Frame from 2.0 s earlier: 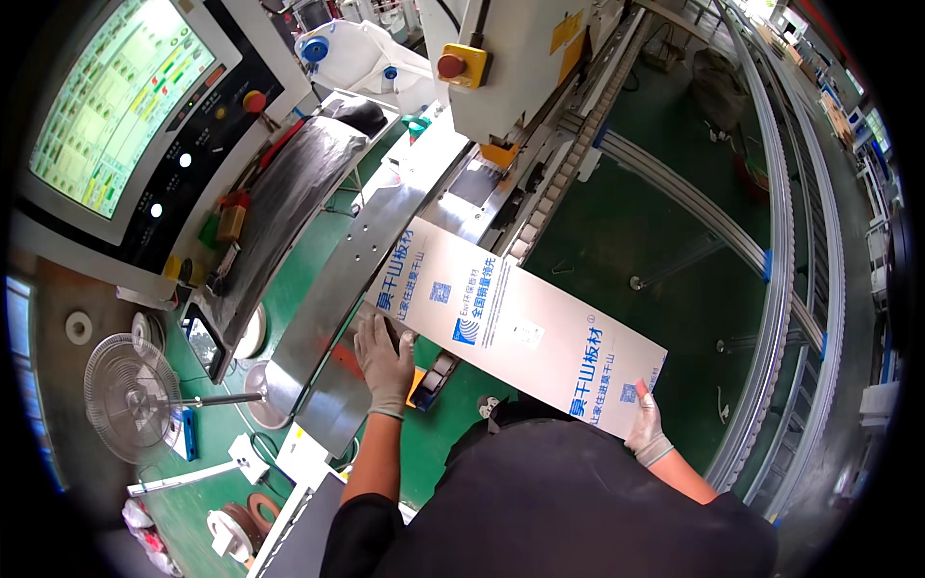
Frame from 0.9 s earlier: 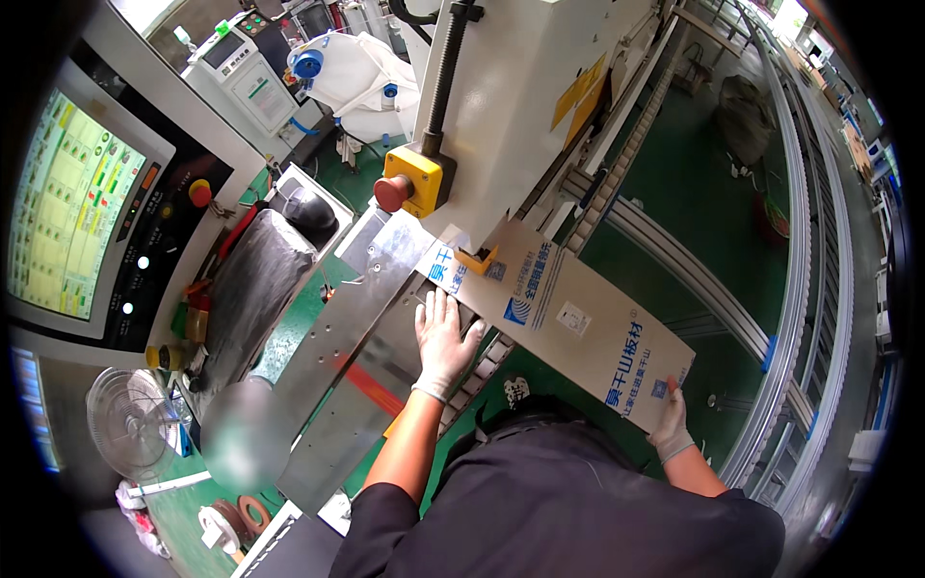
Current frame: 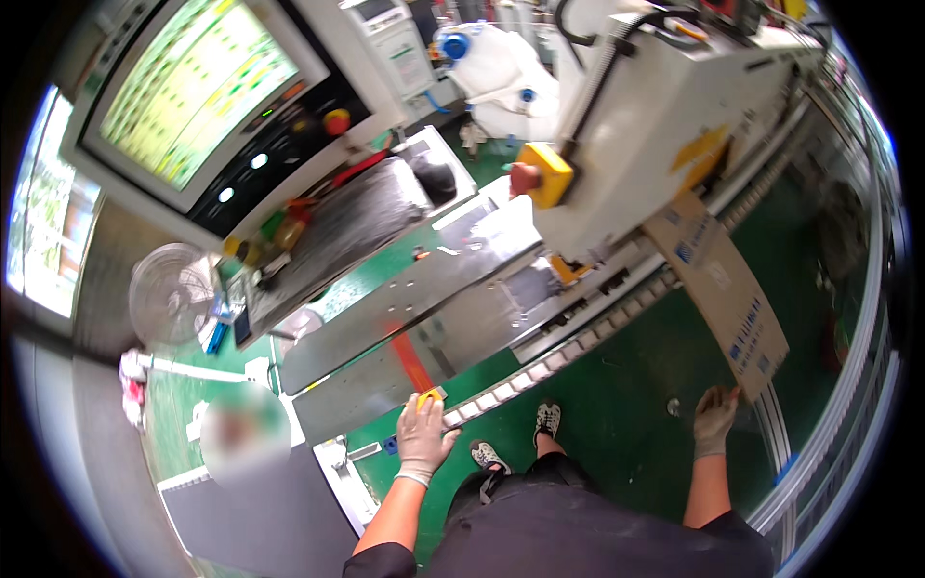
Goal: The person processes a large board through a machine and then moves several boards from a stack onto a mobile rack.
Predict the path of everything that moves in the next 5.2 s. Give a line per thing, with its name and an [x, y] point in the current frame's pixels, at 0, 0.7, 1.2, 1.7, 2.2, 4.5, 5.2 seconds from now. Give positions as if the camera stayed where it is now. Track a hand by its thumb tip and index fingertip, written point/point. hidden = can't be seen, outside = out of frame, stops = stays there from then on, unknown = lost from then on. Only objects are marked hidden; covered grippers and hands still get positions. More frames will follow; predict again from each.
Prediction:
large dark gray board: [260, 520] [260, 520] [260, 520] [265, 527] [267, 557] [260, 531] [272, 542]
left hand: [459, 430]/[440, 399] outside outside outside outside [246, 575]/[254, 571] [257, 577]/[252, 569]
right hand: [731, 384]/[720, 381] [488, 467]/[491, 467] [422, 528]/[430, 517] [387, 502]/[399, 504] [426, 543]/[447, 541] [239, 494]/[251, 494] [230, 524]/[246, 524]

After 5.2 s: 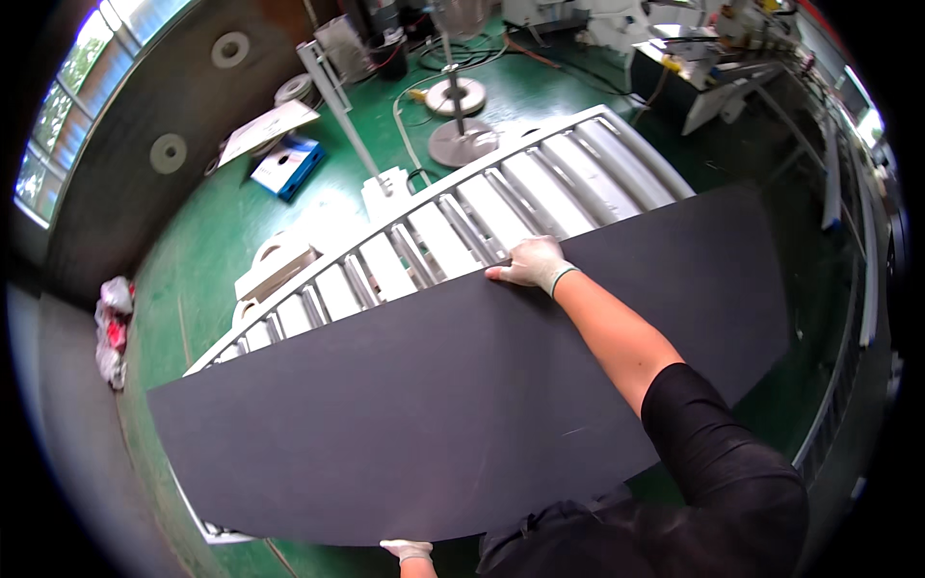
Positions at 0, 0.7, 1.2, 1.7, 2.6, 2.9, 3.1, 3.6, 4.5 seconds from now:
large dark gray board: [470, 390] [724, 536] [780, 556] [829, 504] hidden [851, 266] [842, 259] [827, 271] [846, 252]
right hand: [489, 273]/[524, 262] [749, 515]/[785, 462] unknown

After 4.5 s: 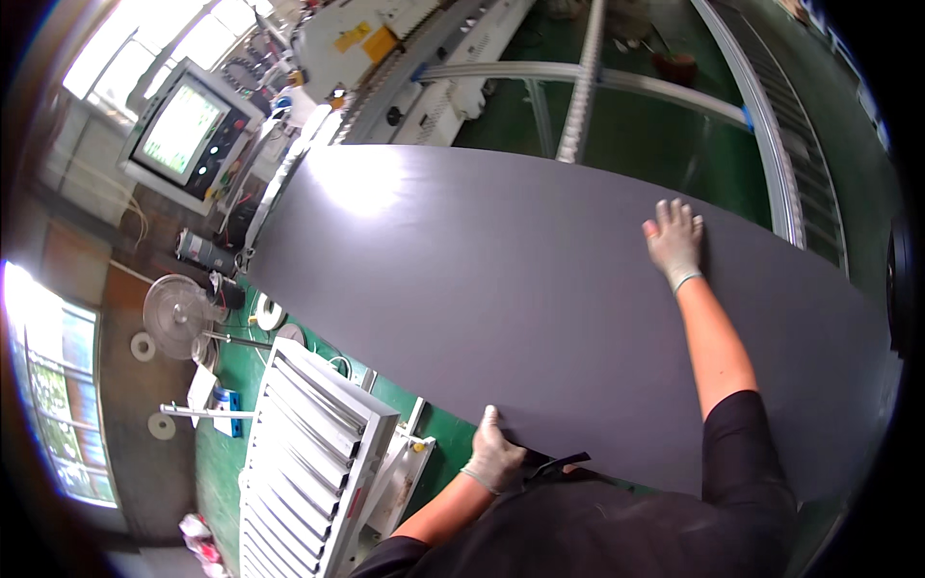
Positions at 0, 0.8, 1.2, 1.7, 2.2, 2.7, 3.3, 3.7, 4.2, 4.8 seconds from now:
large dark gray board: [556, 303] [439, 193] [414, 174] [347, 169] [357, 182] [349, 167] [361, 125] [378, 98] [479, 101] outside
left hand: [491, 405]/[514, 402] [365, 281]/[382, 281] [365, 264]/[378, 275] [291, 243]/[286, 230] [287, 241]/[284, 229] [288, 232]/[287, 221] [303, 205]/[302, 196] [318, 179]/[316, 170] [328, 161]/[322, 157] [297, 246]/[284, 230]
right hand: [650, 223]/[666, 201] [612, 161]/[623, 143] [636, 161]/[648, 154] [589, 270]/[615, 275] [562, 356]/[580, 337] [537, 347]/[558, 324] [576, 267]/[577, 259] [587, 219]/[590, 219] [548, 136]/[550, 141] [345, 151]/[349, 146]

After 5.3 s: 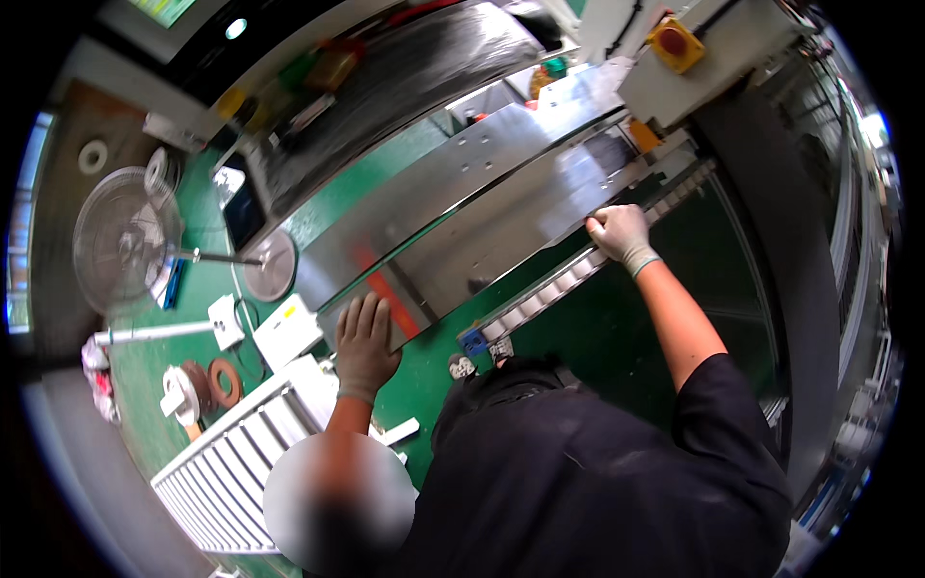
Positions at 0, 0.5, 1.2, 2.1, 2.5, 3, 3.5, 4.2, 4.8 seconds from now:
right hand: [588, 220]/[599, 224] [592, 211]/[598, 225] [592, 215]/[599, 229] [585, 214]/[592, 223] [587, 216]/[591, 223] [593, 216]/[595, 223] [585, 213]/[590, 221] [599, 206]/[600, 209] [608, 198]/[615, 203]

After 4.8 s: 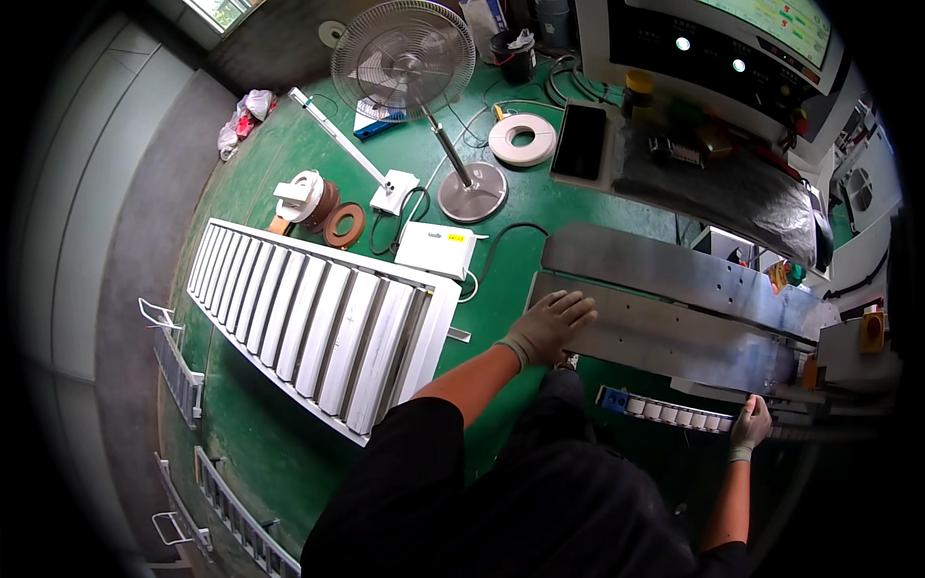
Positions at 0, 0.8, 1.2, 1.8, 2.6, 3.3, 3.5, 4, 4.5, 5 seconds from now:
left hand: [568, 345]/[594, 312] [565, 342]/[591, 313] [565, 343]/[591, 312] [564, 344]/[590, 313] [564, 346]/[590, 313] [565, 345]/[590, 314] [565, 346]/[589, 314] [561, 340]/[578, 315] [551, 337]/[571, 308] [554, 333]/[576, 307]
right hand: [753, 393]/[751, 402] [752, 395]/[748, 407] [750, 395]/[747, 407] [749, 397]/[746, 407] [749, 398]/[746, 406] [750, 397]/[747, 406] [750, 399]/[746, 407] [740, 399]/[736, 407] stops

